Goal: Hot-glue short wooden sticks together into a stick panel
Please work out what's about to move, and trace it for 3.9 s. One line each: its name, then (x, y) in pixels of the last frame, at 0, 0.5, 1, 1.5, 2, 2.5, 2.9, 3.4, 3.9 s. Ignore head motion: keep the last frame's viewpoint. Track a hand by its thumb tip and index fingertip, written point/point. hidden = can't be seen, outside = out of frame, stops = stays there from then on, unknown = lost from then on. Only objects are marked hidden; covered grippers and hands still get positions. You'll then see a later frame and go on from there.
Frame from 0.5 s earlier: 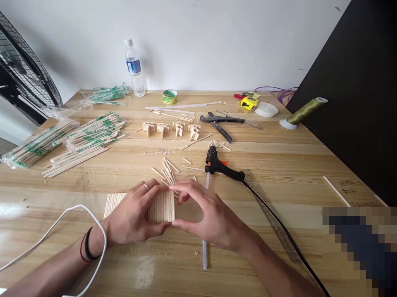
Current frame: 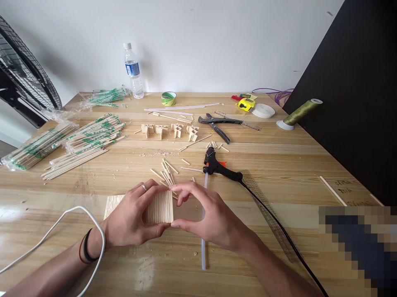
right hand: (172, 223)/(171, 191) (171, 223)/(171, 196) (172, 226)/(170, 193) (170, 227)/(170, 191) (169, 229)/(169, 189) stops

